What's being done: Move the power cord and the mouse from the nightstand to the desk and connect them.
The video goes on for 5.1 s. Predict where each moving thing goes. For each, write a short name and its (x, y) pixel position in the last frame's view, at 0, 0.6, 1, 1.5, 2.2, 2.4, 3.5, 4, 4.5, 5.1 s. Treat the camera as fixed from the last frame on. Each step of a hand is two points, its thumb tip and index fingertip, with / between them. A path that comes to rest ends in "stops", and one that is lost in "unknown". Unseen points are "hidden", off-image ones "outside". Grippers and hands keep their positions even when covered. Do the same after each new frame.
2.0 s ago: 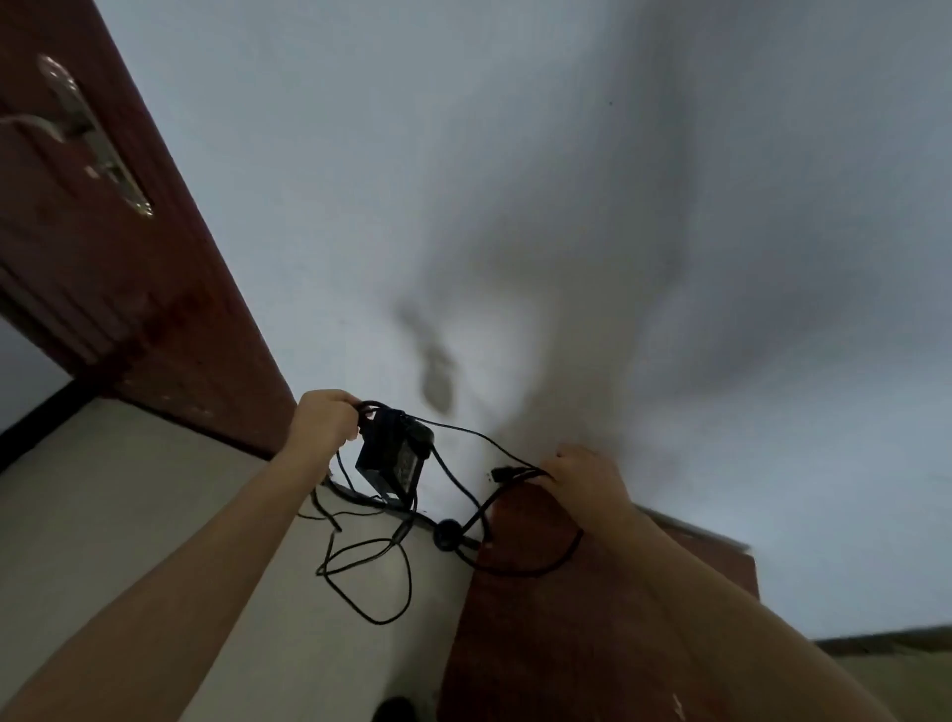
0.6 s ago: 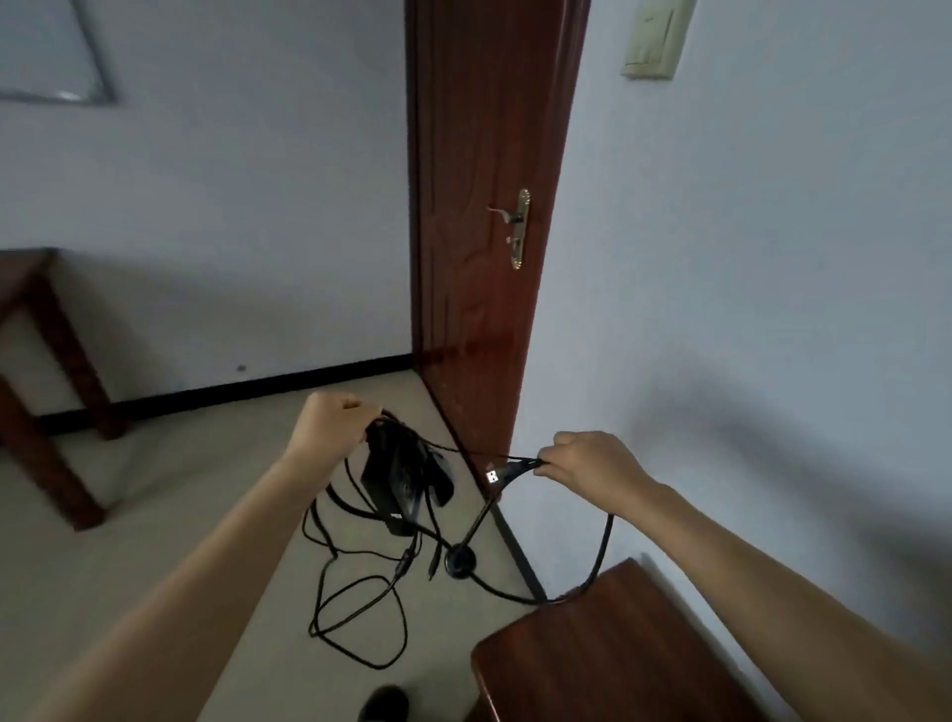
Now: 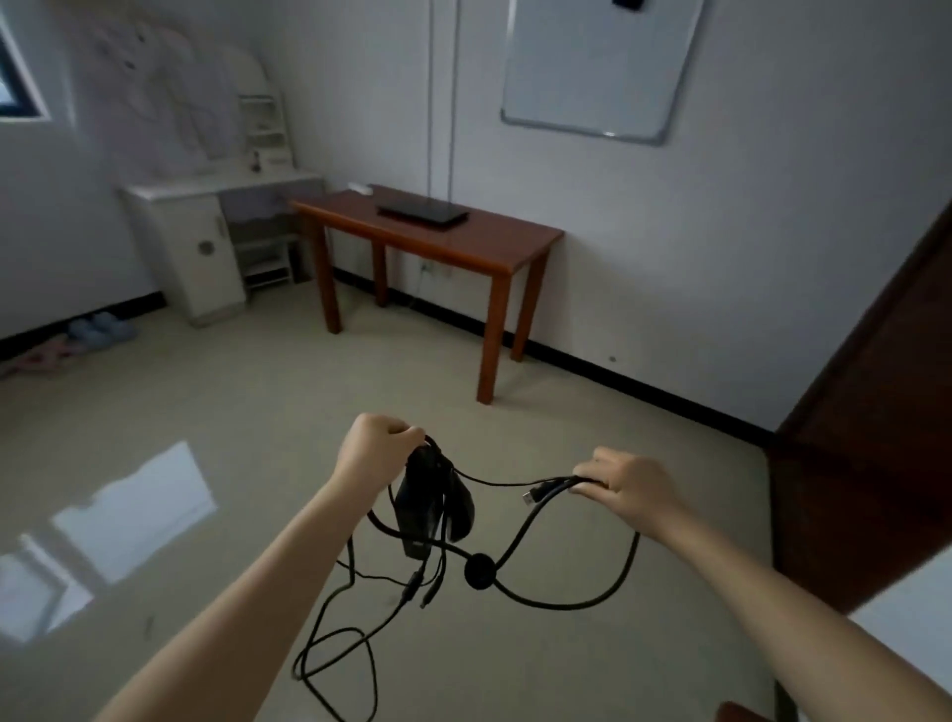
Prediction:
black power adapter with cord: (419, 503) (204, 534) (206, 420) (120, 378) (87, 271) (108, 253) (202, 116) (261, 57) (318, 94) (336, 151)
black wired mouse: (458, 509) (196, 529) (223, 384) (130, 346) (72, 235) (100, 220) (208, 109) (276, 66) (321, 93) (327, 124)
left hand: (417, 432)/(409, 454) (191, 444)/(192, 458) (175, 362)/(186, 375) (101, 322)/(99, 329) (79, 229)/(78, 247) (96, 215)/(101, 229) (188, 82)/(191, 89) (243, 13)/(242, 17) (308, 64)/(310, 68) (332, 142)/(330, 141)
right hand: (569, 478)/(565, 474) (371, 473)/(375, 459) (331, 384)/(339, 368) (237, 332)/(239, 319) (185, 260)/(185, 248) (196, 245)/(197, 234) (259, 118)/(262, 117) (307, 52)/(310, 51) (353, 82)/(353, 80) (374, 156)/(372, 151)

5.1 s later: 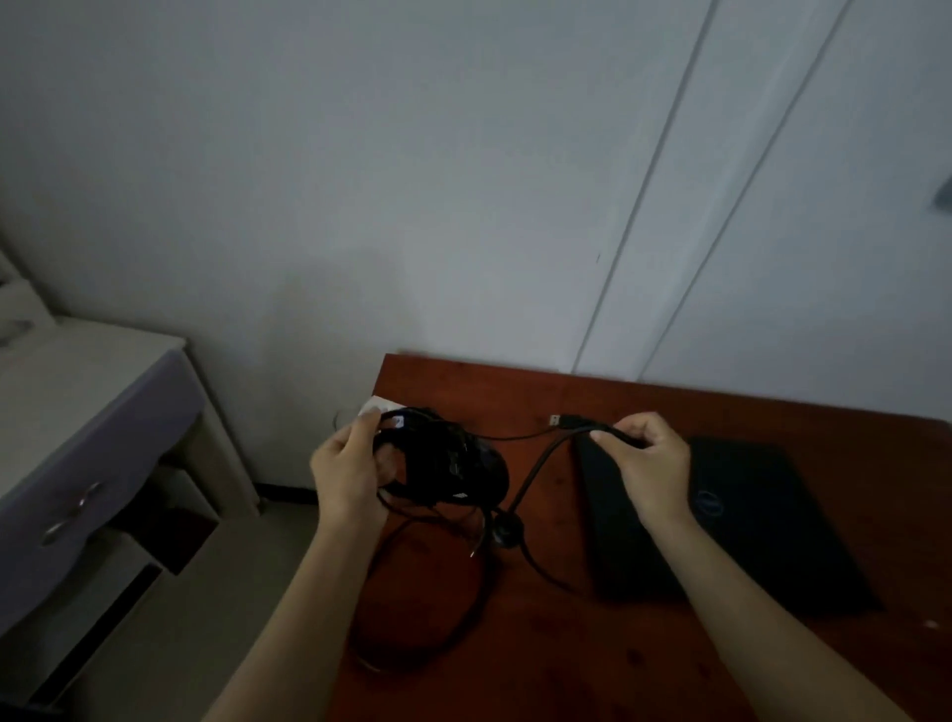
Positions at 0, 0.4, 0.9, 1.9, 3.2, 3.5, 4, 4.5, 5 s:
black power adapter with cord: (421, 460) (406, 516) (397, 548) (395, 553) (401, 549) (401, 548) (416, 572) (407, 559) (398, 550)
black wired mouse: (480, 473) (462, 517) (452, 570) (448, 601) (448, 601) (448, 601) (448, 601) (448, 601) (440, 610)
left hand: (372, 408)/(386, 436) (324, 529)/(335, 546) (315, 624)/(328, 630) (438, 635)/(415, 580) (374, 601)/(349, 568) (359, 580)/(349, 559) (493, 382)/(494, 373) (388, 371)/(396, 363) (384, 428)/(387, 423)
right hand: (595, 432)/(615, 434) (542, 478)/(556, 478) (499, 537)/(514, 533) (557, 565)/(560, 554) (498, 555)/(520, 538) (486, 550)/(497, 529) (581, 171)/(596, 150) (575, 382)/(581, 391) (452, 632)/(436, 555)

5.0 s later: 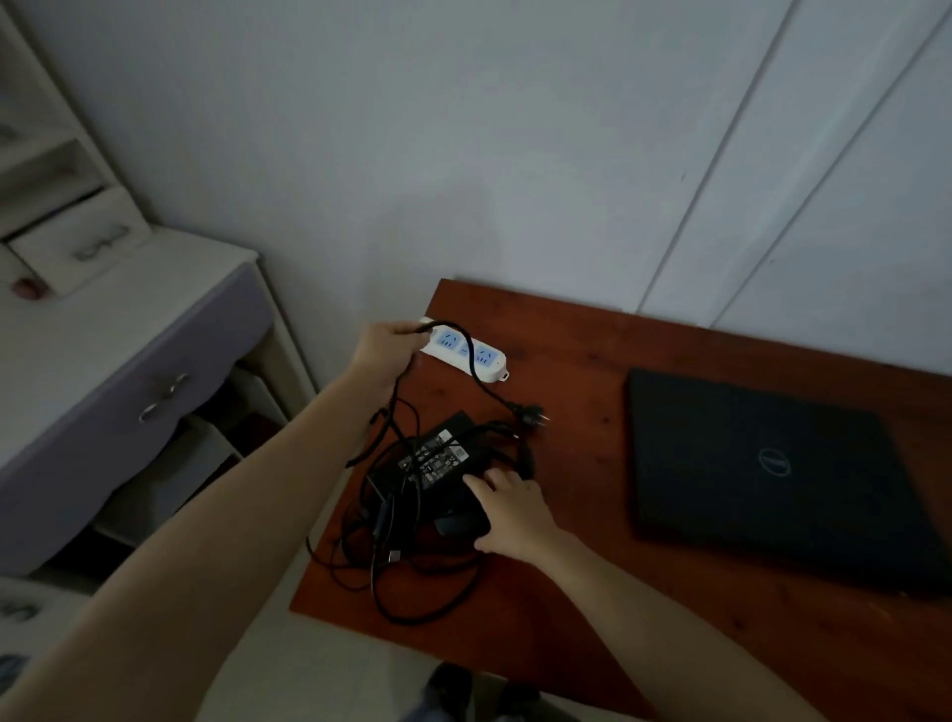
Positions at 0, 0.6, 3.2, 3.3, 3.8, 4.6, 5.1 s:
black power adapter with cord: (431, 459) (489, 474) (468, 415) (476, 422) (511, 446) (500, 452) (490, 456)
black wired mouse: (464, 515) (708, 381) outside outside outside (893, 492) (805, 480)
left hand: (426, 339)/(430, 337) (557, 460)/(557, 449) (534, 438)/(547, 434) (563, 442)/(580, 429) (714, 494)/(726, 499) (385, 395)/(393, 393) (602, 515)/(606, 525)
right hand: (478, 543)/(470, 472) (675, 398)/(690, 364) outside outside outside/(898, 416) (894, 447)/(792, 433) (828, 436)/(727, 424)

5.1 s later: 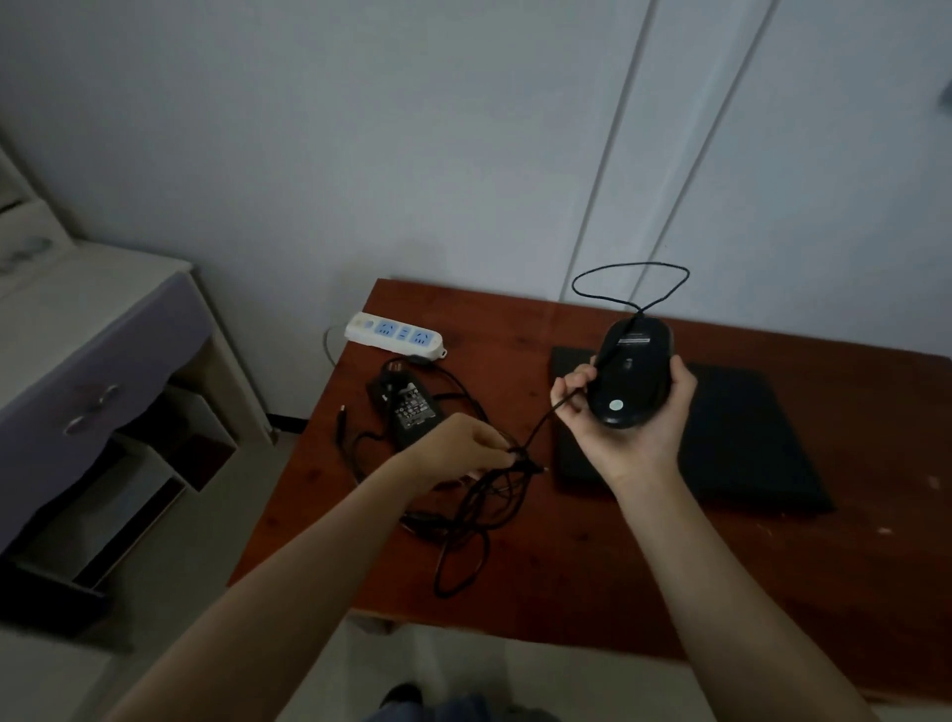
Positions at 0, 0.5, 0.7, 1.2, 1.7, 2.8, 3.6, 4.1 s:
black power adapter with cord: (412, 412) (367, 379) (361, 380) (360, 385) (360, 386) (377, 376) (402, 364) (393, 369)
black wired mouse: (631, 371) (589, 522) (577, 538) (543, 506) stops
left hand: (514, 455)/(518, 464) (483, 419)/(483, 430) (481, 416)/(486, 427) (474, 423)/(488, 426) (469, 420)/(478, 416) (486, 436)/(493, 427) (499, 436)/(500, 425) (489, 439)/(496, 430)
right hand: (666, 351)/(595, 352) (578, 518)/(596, 520) (563, 565)/(597, 548) (522, 400)/(536, 425) (473, 427)/(483, 439) (491, 411)/(494, 436) (496, 432)/(513, 434) (517, 441)/(521, 447)

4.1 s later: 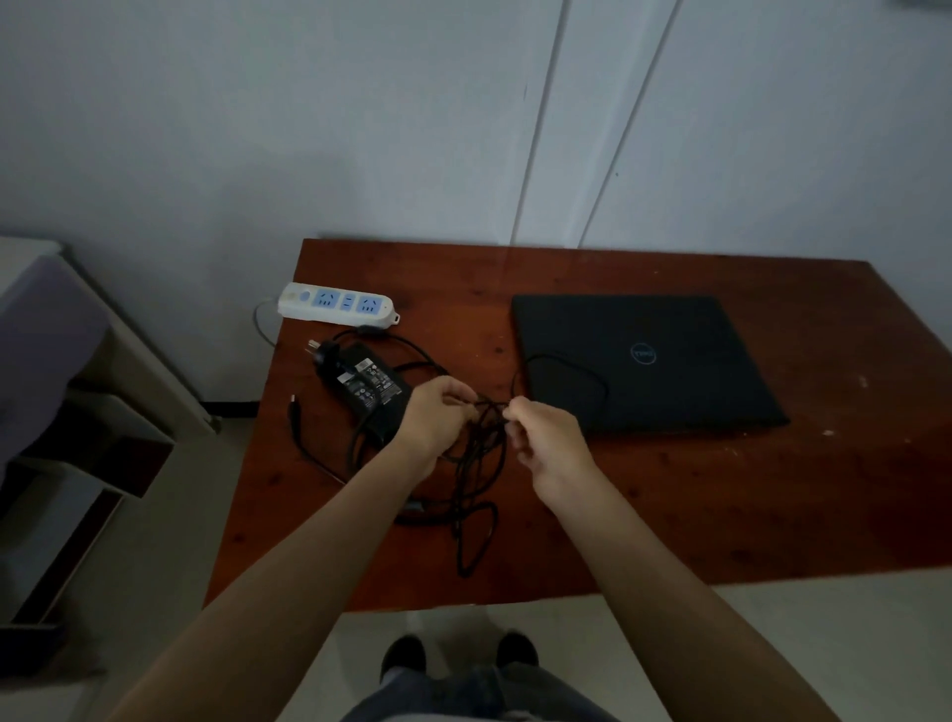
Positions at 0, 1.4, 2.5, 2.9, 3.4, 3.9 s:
left hand: (467, 413)/(475, 404) (484, 357)/(490, 395) (440, 359)/(450, 374) (446, 265)/(469, 279) (479, 141)/(508, 104) (463, 364)/(465, 308)
right hand: (502, 414)/(509, 422) (872, 96)/(838, 31) (731, 305)/(689, 317) (729, 313)/(731, 283) (632, 400)/(628, 425) (681, 277)/(670, 174)

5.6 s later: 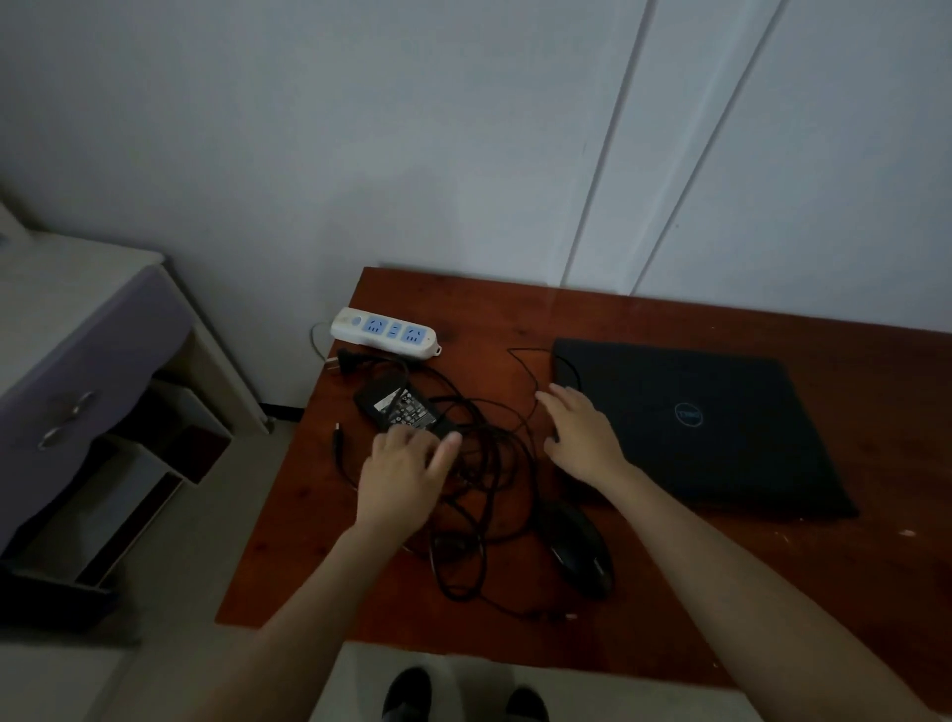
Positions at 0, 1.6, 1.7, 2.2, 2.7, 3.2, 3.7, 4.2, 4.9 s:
black wired mouse: (576, 548) (576, 548) (576, 548) (559, 528) (825, 518) (950, 585) (949, 593) stops

